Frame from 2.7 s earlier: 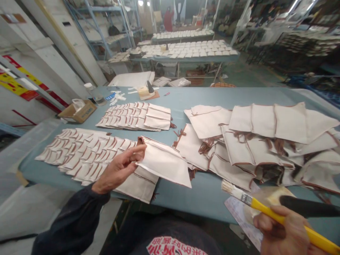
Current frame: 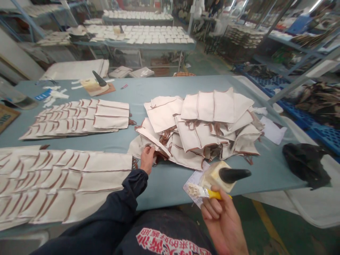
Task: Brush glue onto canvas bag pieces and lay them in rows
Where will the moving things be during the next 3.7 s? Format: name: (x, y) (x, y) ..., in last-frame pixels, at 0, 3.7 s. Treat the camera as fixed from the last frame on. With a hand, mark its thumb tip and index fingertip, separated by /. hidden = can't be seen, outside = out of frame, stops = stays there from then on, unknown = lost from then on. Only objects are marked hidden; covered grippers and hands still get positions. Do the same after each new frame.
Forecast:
small stack of cream canvas bags: (153, 138) (208, 101)
cream canvas bag with brown trim: (137, 148) (147, 148)
left hand: (153, 146)/(153, 145) (146, 139)/(144, 139)
right hand: (219, 188)/(214, 191) (222, 182)/(210, 189)

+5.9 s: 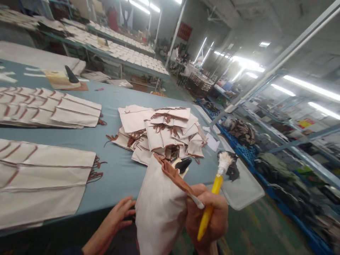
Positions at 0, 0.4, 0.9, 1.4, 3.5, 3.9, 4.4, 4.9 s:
yellow-handled glue brush: (215, 191) (222, 219) (219, 235) outside outside outside (209, 242) (204, 243)
cream canvas bag with brown trim: (161, 205) (152, 230) (126, 227) outside outside outside outside (161, 248)
left hand: (129, 201)/(134, 200) (123, 183)/(136, 184) (92, 205)/(102, 203) (61, 222)/(69, 199) outside outside outside outside/(160, 253)
right hand: (189, 197)/(196, 206) (200, 221)/(206, 231) (187, 222)/(191, 227) outside outside outside (241, 248)/(205, 234) (234, 236)/(206, 238)

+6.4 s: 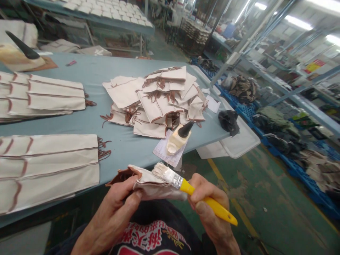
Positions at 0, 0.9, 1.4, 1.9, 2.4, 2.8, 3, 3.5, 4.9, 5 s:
yellow-handled glue brush: (192, 192) (197, 160) (238, 159) (245, 156) (240, 161) (227, 167) (235, 168) (224, 177) (197, 214) (213, 202)
cream canvas bag with brown trim: (151, 184) hidden hidden hidden (199, 162) (193, 179) (191, 192) (187, 220) (160, 173) (162, 172)
right hand: (196, 203)/(190, 204) (210, 159)/(200, 162) (261, 157)/(239, 158) (260, 152)/(243, 155) (250, 156)/(237, 160) (237, 160)/(227, 165) (244, 163)/(232, 168) (216, 174)/(210, 178) (193, 214)/(189, 217) (199, 201)/(193, 207)

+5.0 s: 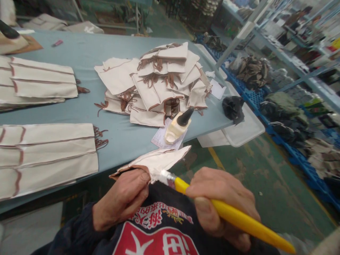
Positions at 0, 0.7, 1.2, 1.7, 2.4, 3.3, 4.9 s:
yellow-handled glue brush: (205, 200) (205, 182) (196, 179) (199, 182) (189, 163) (162, 175) (183, 225)
cream canvas bag with brown trim: (154, 163) (152, 160) (151, 163) (157, 181) (142, 191) (136, 208) (137, 199)
left hand: (144, 183)/(147, 197) (144, 178)/(149, 187) (141, 179)/(144, 191) (145, 180)/(150, 180) (131, 211)/(132, 226) (131, 202)/(117, 208) (127, 202)/(124, 211)
right hand: (188, 198)/(181, 204) (190, 176)/(184, 185) (195, 170)/(188, 177) (195, 176)/(187, 181) (183, 162)/(175, 158) (161, 176)/(152, 169) (173, 225)/(161, 225)

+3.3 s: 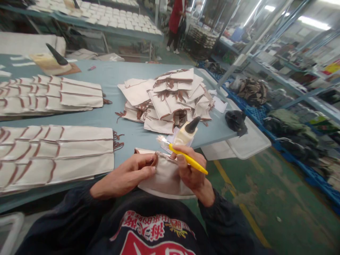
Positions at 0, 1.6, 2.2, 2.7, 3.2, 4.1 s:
yellow-handled glue brush: (182, 155) (202, 177) (188, 192) (175, 205) (176, 172) (176, 145)
cream canvas bag with brown trim: (165, 176) (162, 176) (154, 166) (154, 161) (155, 159) (160, 174)
left hand: (162, 169)/(150, 176) (154, 177)/(152, 183) (150, 176)/(145, 191) (151, 176)/(152, 189) (152, 177)/(153, 189) (154, 189)/(157, 199)
right hand: (182, 155)/(174, 151) (196, 176)/(186, 181) unknown

